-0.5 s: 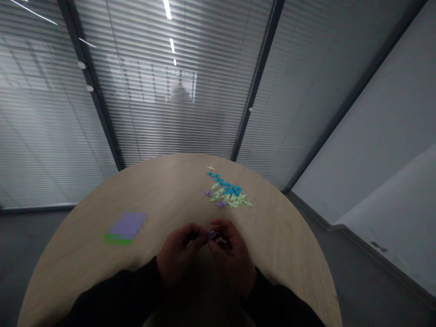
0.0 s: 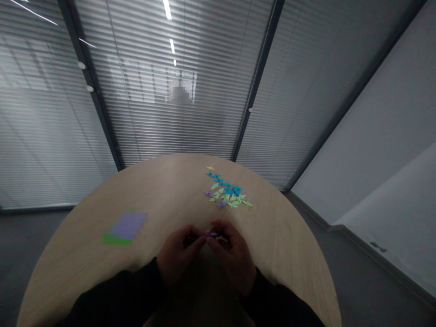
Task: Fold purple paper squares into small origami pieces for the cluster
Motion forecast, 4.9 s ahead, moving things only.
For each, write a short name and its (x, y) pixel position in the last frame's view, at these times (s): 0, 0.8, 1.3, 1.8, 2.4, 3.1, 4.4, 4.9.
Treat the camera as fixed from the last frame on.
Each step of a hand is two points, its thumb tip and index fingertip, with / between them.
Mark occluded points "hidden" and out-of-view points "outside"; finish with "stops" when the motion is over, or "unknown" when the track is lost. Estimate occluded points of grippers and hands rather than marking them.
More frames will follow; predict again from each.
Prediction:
small purple origami star: (211, 235) (207, 236) (208, 235) (203, 229) (206, 230) (207, 232) (207, 229) (208, 234)
right hand: (209, 238)/(211, 225) (209, 233)/(208, 233) (213, 231)/(214, 237) (208, 235)/(208, 241) (211, 238)/(208, 229) (213, 236)/(209, 224) (213, 237)/(209, 234) (209, 237)/(208, 238)

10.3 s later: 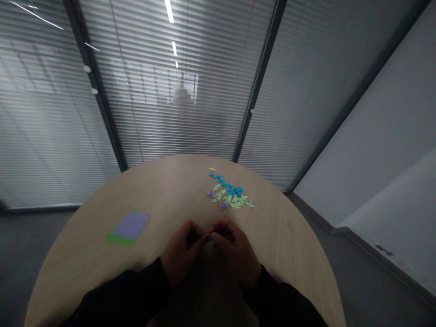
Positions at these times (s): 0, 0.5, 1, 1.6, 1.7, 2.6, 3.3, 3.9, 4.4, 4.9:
left hand: (208, 237)/(202, 238) (210, 236)/(209, 237) (205, 232)/(205, 239) (208, 233)/(209, 235) (208, 233)/(209, 235) (207, 230)/(210, 231) (207, 229)/(207, 240) (211, 233)/(208, 239) (210, 230)/(208, 228) (207, 230)/(205, 231)
right hand: (212, 235)/(213, 230) (214, 234)/(216, 233) (212, 235)/(212, 234) (213, 234)/(215, 236) (213, 234)/(215, 236) (205, 244)/(199, 242) (210, 232)/(210, 230) (214, 227)/(214, 231) (213, 229)/(212, 232) (213, 229)/(210, 237)

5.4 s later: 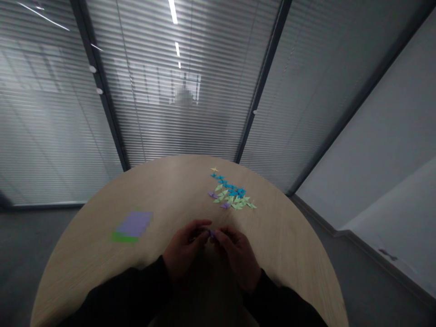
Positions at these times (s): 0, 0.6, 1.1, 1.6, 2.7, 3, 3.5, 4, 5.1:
left hand: (211, 232)/(212, 228) (214, 240)/(216, 238) (213, 237)/(212, 240) (214, 238)/(211, 240) (213, 244)/(213, 249) (212, 243)/(214, 249) (216, 239)/(216, 245) (217, 240)/(217, 243) (215, 233)/(214, 238)
right hand: (215, 230)/(212, 239) (215, 235)/(213, 239) (213, 233)/(212, 237) (213, 235)/(212, 236) (213, 238)/(213, 239) (213, 237)/(212, 238) (216, 237)/(213, 236) (220, 242)/(217, 244) (216, 239)/(215, 242)

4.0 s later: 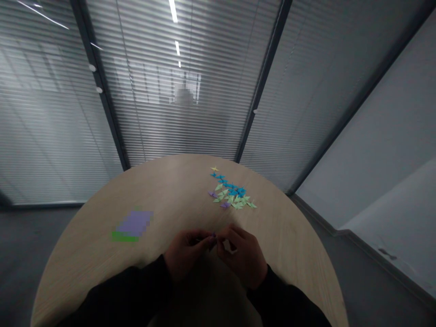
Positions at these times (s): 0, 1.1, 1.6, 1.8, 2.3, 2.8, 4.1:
left hand: (217, 239)/(218, 243) (215, 233)/(214, 237) (216, 237)/(213, 241) (213, 233)/(213, 236) (212, 231)/(217, 231) (211, 231)/(216, 231) (211, 238)/(211, 220)
right hand: (220, 241)/(217, 243) (216, 238)/(215, 241) (217, 243)/(218, 245) (214, 239)/(215, 240) (215, 234)/(214, 234) (215, 235)/(214, 237) (216, 235)/(216, 240)

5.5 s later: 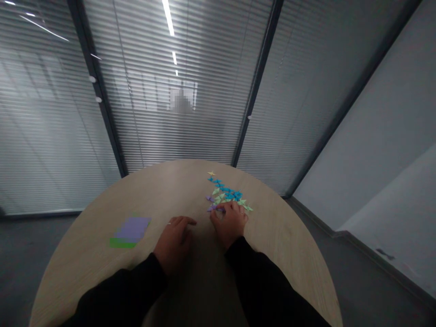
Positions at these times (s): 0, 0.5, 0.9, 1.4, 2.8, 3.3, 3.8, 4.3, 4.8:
purple paper square: (133, 230) (133, 230) (133, 230) (133, 230) (139, 225) (139, 224) (147, 211) (196, 225) (203, 228)
left hand: (188, 232)/(196, 225) (193, 243)/(194, 226) (194, 245)/(195, 225) (187, 238)/(192, 227) (147, 223)/(140, 228) (147, 224)/(140, 228) (152, 211)/(148, 215) (191, 219)/(187, 223) (195, 229)/(190, 215)
right hand: (216, 211)/(218, 210) (203, 254)/(204, 230) (202, 257)/(202, 230) (203, 252)/(204, 231) (208, 244)/(203, 234) (208, 244)/(204, 236) (207, 243)/(203, 233) (212, 232)/(214, 212) (212, 237)/(207, 233)

